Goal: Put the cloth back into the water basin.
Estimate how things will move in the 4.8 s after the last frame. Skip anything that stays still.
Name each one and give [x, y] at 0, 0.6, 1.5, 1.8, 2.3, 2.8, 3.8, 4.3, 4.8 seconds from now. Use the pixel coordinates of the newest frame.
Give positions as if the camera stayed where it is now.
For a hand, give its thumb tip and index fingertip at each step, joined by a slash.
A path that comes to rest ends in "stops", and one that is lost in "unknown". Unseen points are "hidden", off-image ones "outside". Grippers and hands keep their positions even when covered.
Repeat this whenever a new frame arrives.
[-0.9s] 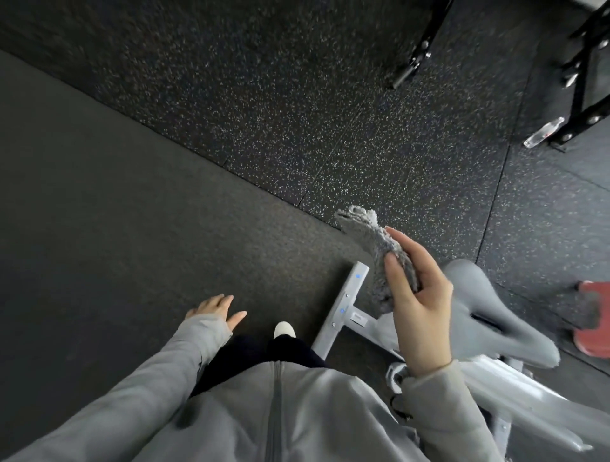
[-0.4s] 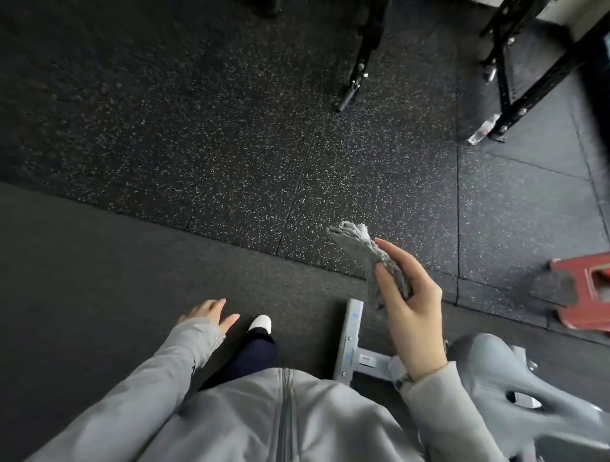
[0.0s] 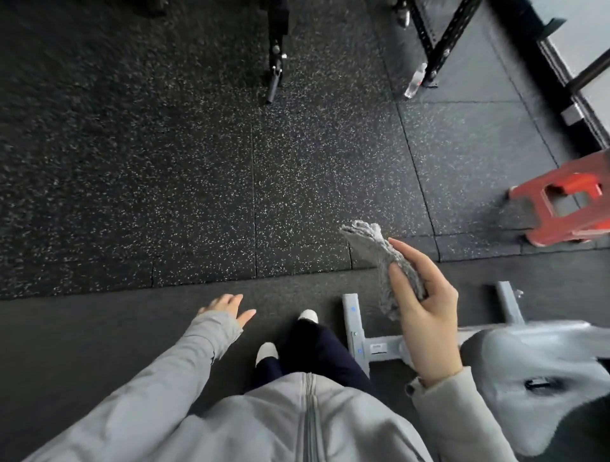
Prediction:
gray cleaning cloth: [383, 259] [546, 152] outside outside outside outside outside outside outside
left hand: [253, 308]/[240, 293] [369, 187]/[360, 177] [465, 104]/[457, 103] [516, 100]/[506, 99] [570, 93]/[559, 92] outside outside outside outside
right hand: [388, 268]/[387, 245] [545, 162]/[561, 138] outside outside outside outside outside outside outside

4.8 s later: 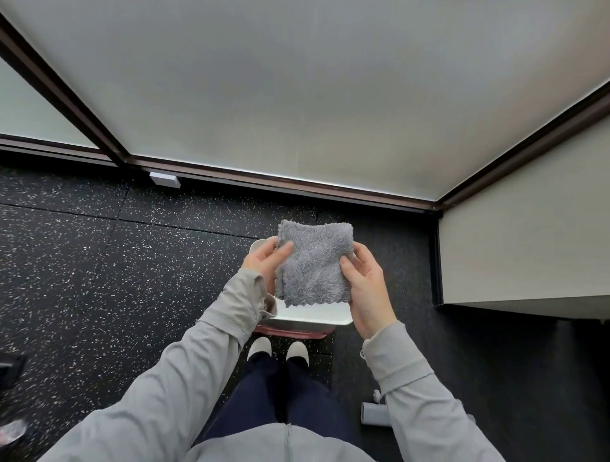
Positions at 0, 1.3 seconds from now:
gray cleaning cloth: [314, 263] [300, 285]
left hand: [296, 252]/[283, 240] [282, 291]/[284, 266]
right hand: [339, 258]/[333, 244] [317, 291]/[318, 269]

